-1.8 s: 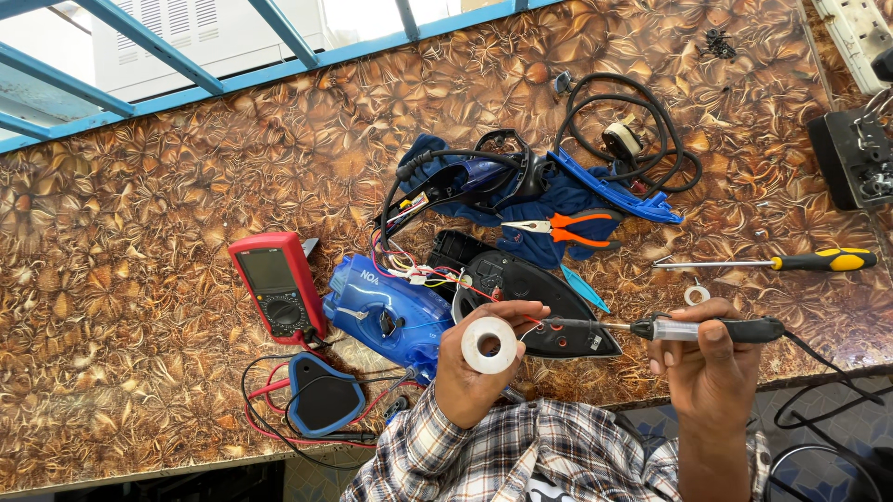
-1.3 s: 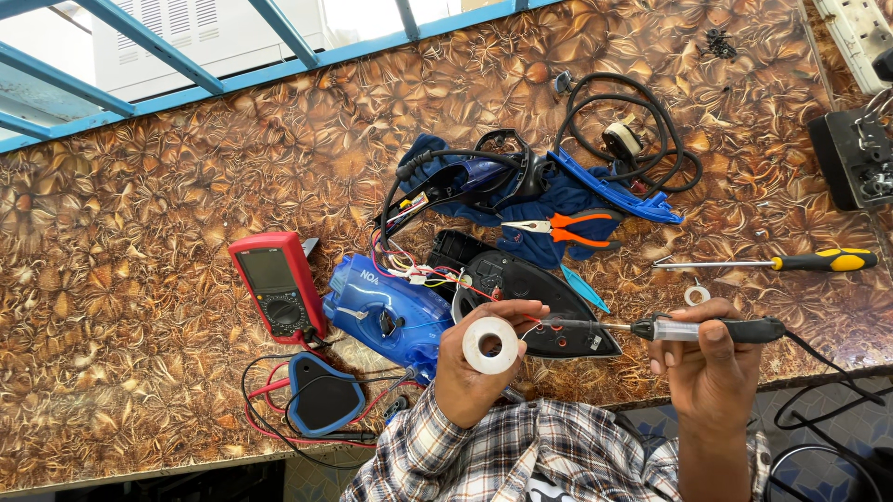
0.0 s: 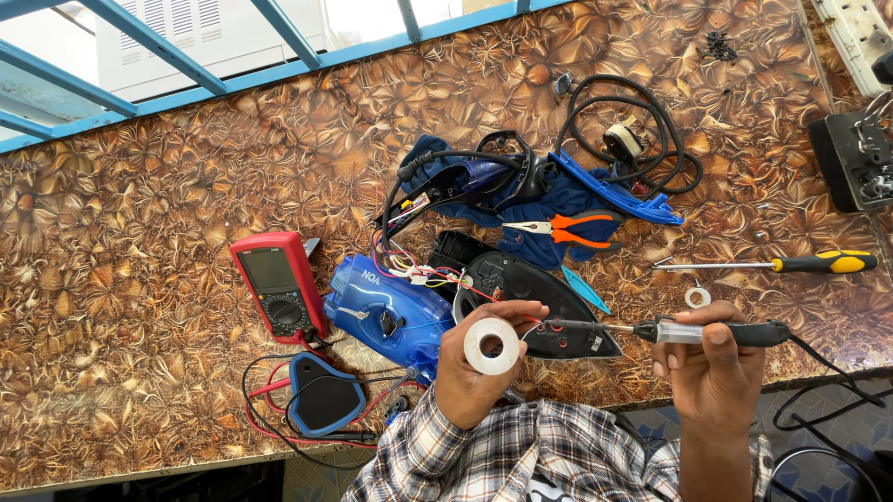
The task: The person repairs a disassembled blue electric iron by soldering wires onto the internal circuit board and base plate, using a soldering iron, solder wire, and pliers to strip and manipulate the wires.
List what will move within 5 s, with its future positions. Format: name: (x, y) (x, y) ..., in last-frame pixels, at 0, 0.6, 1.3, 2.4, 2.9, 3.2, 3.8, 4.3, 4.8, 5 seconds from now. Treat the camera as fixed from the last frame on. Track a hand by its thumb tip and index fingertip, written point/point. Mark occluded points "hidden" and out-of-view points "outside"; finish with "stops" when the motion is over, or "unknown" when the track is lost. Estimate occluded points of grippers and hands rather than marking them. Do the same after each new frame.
white solder wire spool: (491, 346) (495, 334) (339, 351) (294, 359) (291, 357) (201, 393) (373, 362) (452, 378) (444, 375) (402, 360)
soldering iron with black handle: (687, 333) (701, 330) (727, 322) (694, 266) (681, 268) (670, 270) (745, 312) (750, 313) (719, 319) (634, 312)
left hand: (527, 341)/(536, 310) (527, 335)/(531, 302) (384, 334)/(391, 329) (321, 344)/(292, 330) (328, 353)/(292, 328) (224, 372)/(187, 369) (405, 362)/(393, 331) (465, 387)/(447, 321) (455, 387)/(450, 331) (418, 374)/(414, 340)
right hand: (712, 332)/(685, 326) (736, 329)/(705, 323) (776, 327)/(744, 322) (738, 325)/(744, 327) unknown

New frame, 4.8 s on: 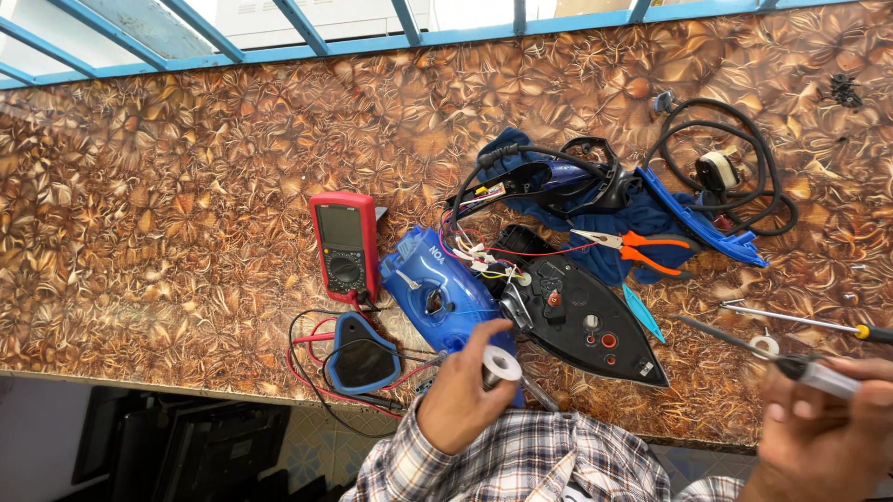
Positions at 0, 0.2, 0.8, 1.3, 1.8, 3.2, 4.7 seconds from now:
white solder wire spool: (501, 365) (464, 342) (449, 318) (414, 341) (476, 346) (412, 325) (431, 312)
soldering iron with black handle: (812, 374) (725, 345) (529, 267) (535, 273) (578, 260) (522, 299) (575, 317)
blue plastic iron housing: (445, 304) (445, 304) (445, 304) (448, 308) (470, 318) (464, 312) (486, 329)
left hand: (510, 380)/(514, 325) (478, 359)/(480, 325) (467, 326)/(463, 302) (447, 340)/(438, 316) (499, 355)/(494, 325) (433, 314)/(414, 302) (448, 325)/(451, 284)
right hand: (887, 389)/(846, 379) (750, 358)/(742, 338) (493, 317)/(501, 292) (505, 316)/(502, 292) (535, 298)/(541, 274) (495, 341)/(490, 314) (584, 309)/(582, 313)

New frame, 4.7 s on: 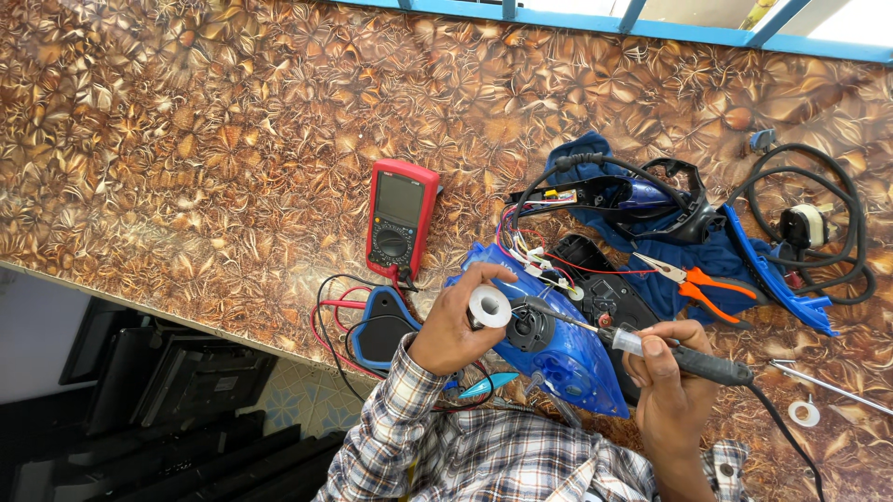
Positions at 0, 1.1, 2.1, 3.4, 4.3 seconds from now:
white solder wire spool: (488, 307) (489, 300) (489, 303) (488, 302) (457, 250)
soldering iron with black handle: (639, 344) (640, 346) (630, 349) (629, 349) (729, 352)
left hand: (503, 324)/(516, 282) (501, 319)/(514, 274) (500, 320)/(513, 279) (498, 318)/(511, 277) (490, 260)/(478, 227)
right hand: (653, 339)/(646, 342) (656, 341)/(648, 341) (642, 345)/(640, 343) (641, 348)/(638, 345) (738, 354)/(730, 352)

